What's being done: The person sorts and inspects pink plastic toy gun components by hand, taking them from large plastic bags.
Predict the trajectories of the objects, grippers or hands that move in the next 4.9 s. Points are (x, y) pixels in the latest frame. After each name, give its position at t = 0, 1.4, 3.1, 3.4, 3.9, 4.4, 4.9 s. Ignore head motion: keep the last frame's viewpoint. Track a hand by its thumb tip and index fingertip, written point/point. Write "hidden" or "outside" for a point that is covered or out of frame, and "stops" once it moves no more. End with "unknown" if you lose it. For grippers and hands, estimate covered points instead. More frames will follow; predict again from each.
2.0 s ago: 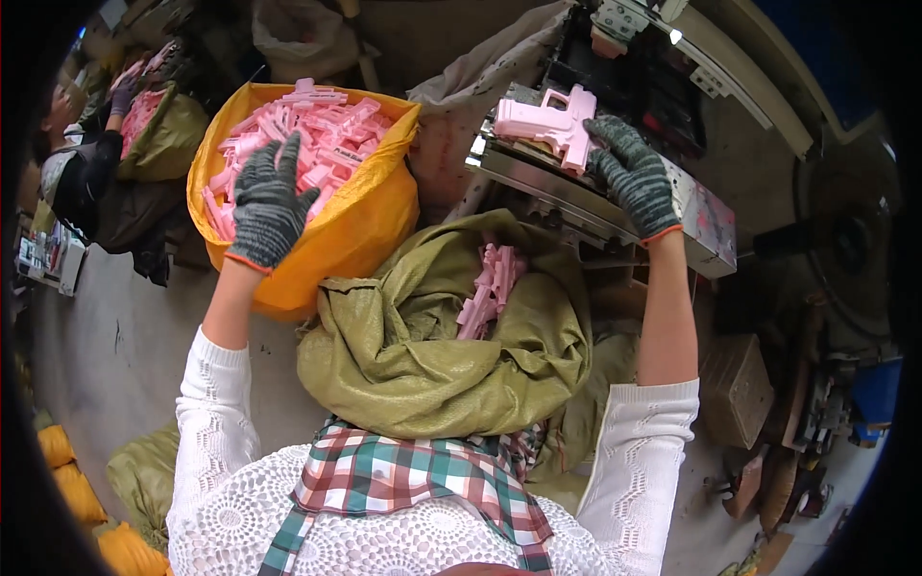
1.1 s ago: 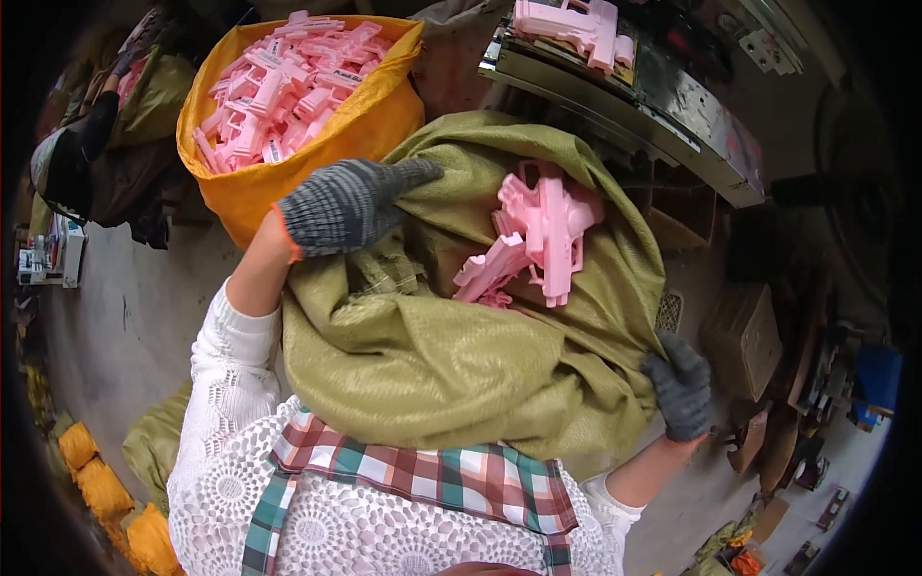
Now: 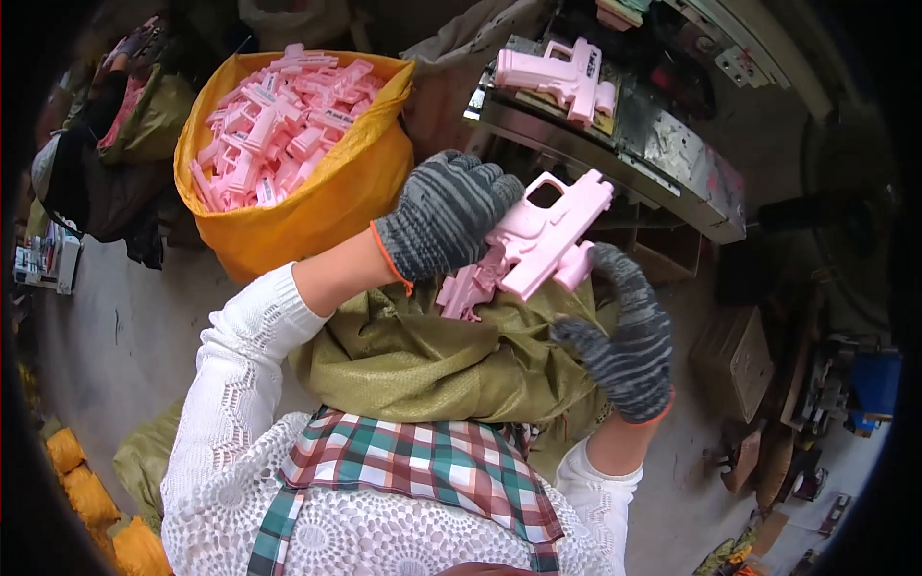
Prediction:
green woven sack: (447, 343) (447, 343) (447, 343) (446, 327) (472, 323) stops
pink toy gun: (547, 235) (568, 75) hidden hidden hidden hidden hidden
pink toy gun: hidden (482, 254) (554, 75) (554, 75) (554, 75) (572, 79) (412, 52)
pink toy gun: (464, 288) (464, 288) (464, 288) (459, 291) (530, 228) (601, 202) (602, 122)
left hand: (489, 239)/(506, 195) (436, 234)/(449, 179) (359, 210)/(361, 162) (420, 307)/(430, 283) (487, 259)/(497, 232) (522, 98)/(518, 61) (373, 100)/(375, 53)
right hand: (579, 312)/(597, 255) (493, 281)/(491, 232) (560, 185)/(555, 144) (475, 289)/(466, 246) (552, 274)/(572, 230) (607, 267)/(634, 239) (616, 185)/(635, 142)

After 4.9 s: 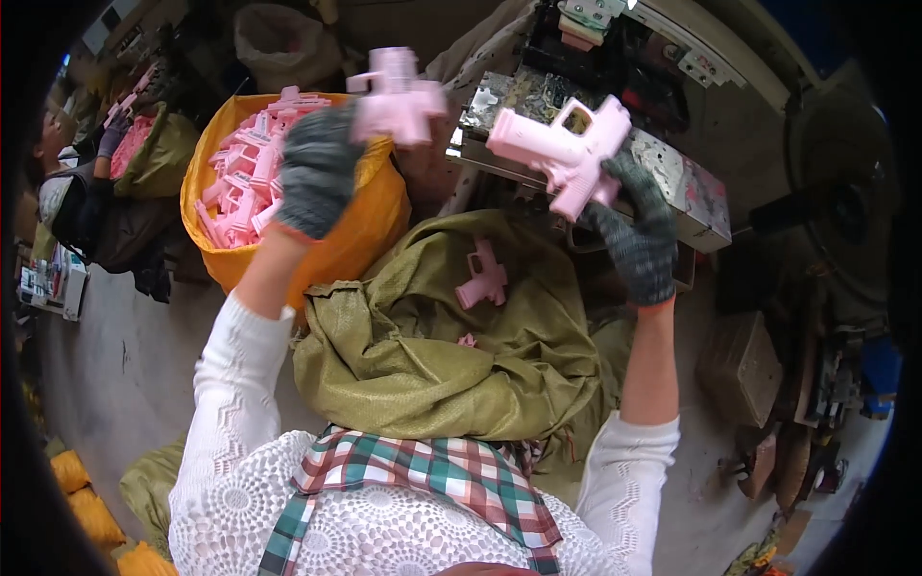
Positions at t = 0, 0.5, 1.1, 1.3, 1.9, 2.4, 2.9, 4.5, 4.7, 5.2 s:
green woven sack: (454, 331) (454, 331) (454, 331) (454, 331) (454, 331) (454, 331) (438, 335) (418, 331) (410, 324) (322, 339)
pink toy gun: (569, 151) (528, 106) (528, 106) (528, 106) (536, 110) (313, 129) hidden hidden hidden hidden
pink toy gun: (484, 276) (484, 282) (500, 271) (487, 291) (579, 271) (548, 126) (509, 116) stops
left hand: (364, 146)/(363, 103) (474, 284)/(484, 245) (457, 292)/(477, 252) (431, 309)/(459, 272) (505, 134)/(501, 74) (300, 179)/(283, 131) (354, 306)/(345, 255) (374, 293)/(371, 283) (386, 303)/(382, 292) (287, 338)/(293, 325)
right hand: (591, 209)/(605, 165) (576, 213)/(578, 181) (532, 302)/(542, 273) (512, 341)/(521, 292) (588, 329)/(620, 289) (582, 171)/(584, 131) (581, 306)/(602, 273) (543, 455)/(548, 456) (558, 446)/(563, 447) (586, 281)/(577, 263)

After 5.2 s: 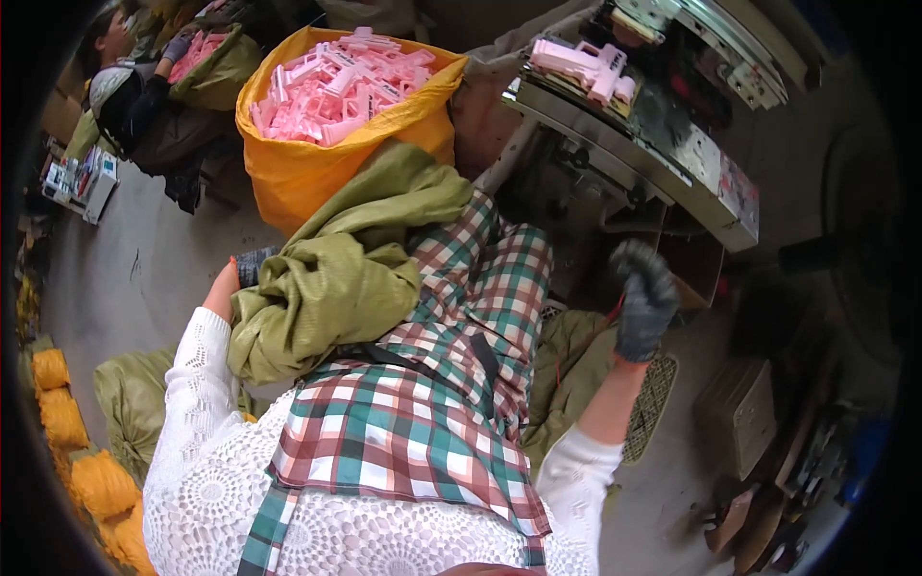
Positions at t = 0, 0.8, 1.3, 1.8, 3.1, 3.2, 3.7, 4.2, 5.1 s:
green woven sack: (343, 266) (270, 365) (289, 359) (257, 368) (237, 354) (237, 354) hidden hidden hidden
yellow sack of pink toy guns: (346, 122) (346, 122) (346, 122) (346, 122) (346, 122) (346, 122) (445, 121) (404, 110) (431, 132)
pink toy gun: (588, 69) (588, 69) (628, 264) hidden hidden hidden hidden hidden hidden
thin red string: (601, 325) hidden hidden hidden hidden (584, 130) hidden hidden hidden
left hand: (304, 259)/(312, 246) (253, 364)/(246, 370) (305, 348)/(297, 342) (284, 410)/(267, 403) (238, 362)/(213, 373) (271, 306)/(244, 301) (370, 96)/(337, 105) (278, 124)/(275, 130) (309, 59)/(305, 70)
right hand: (632, 270)/(630, 249) (714, 134)/(710, 112) (710, 322)/(730, 289) (449, 151)/(447, 123) (580, 133)/(580, 116) (607, 127)/(613, 109) (586, 147)/(582, 160) (602, 135)/(606, 144) (601, 135)/(606, 146)

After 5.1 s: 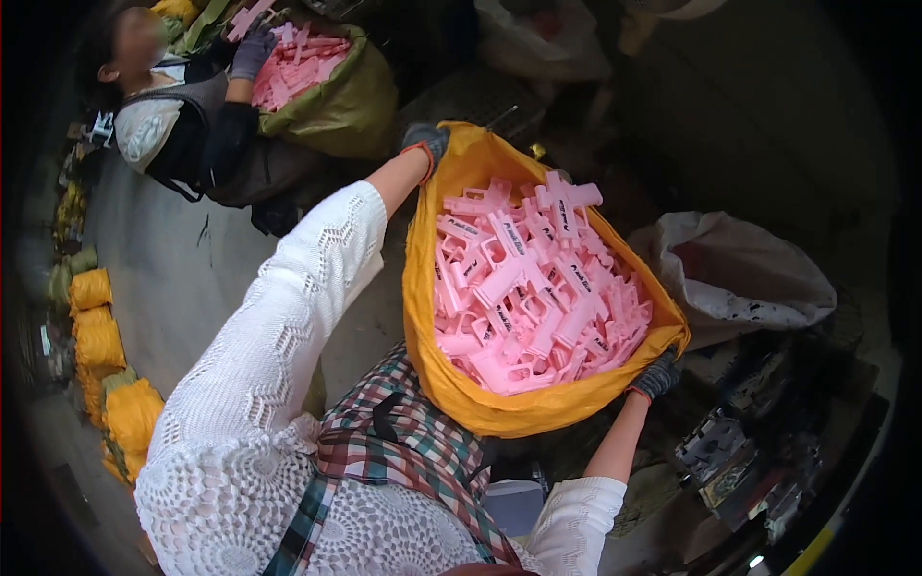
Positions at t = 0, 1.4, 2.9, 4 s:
yellow sack of pink toy guns: (533, 285) (538, 350) (489, 343) (362, 375)
left hand: (445, 135)/(438, 141) (398, 185)/(401, 178) (479, 237)/(434, 192) (312, 342)/(322, 340)
right hand: (672, 346)/(674, 349) (668, 363)/(673, 358) (622, 432)/(614, 427) (718, 353)/(706, 328)

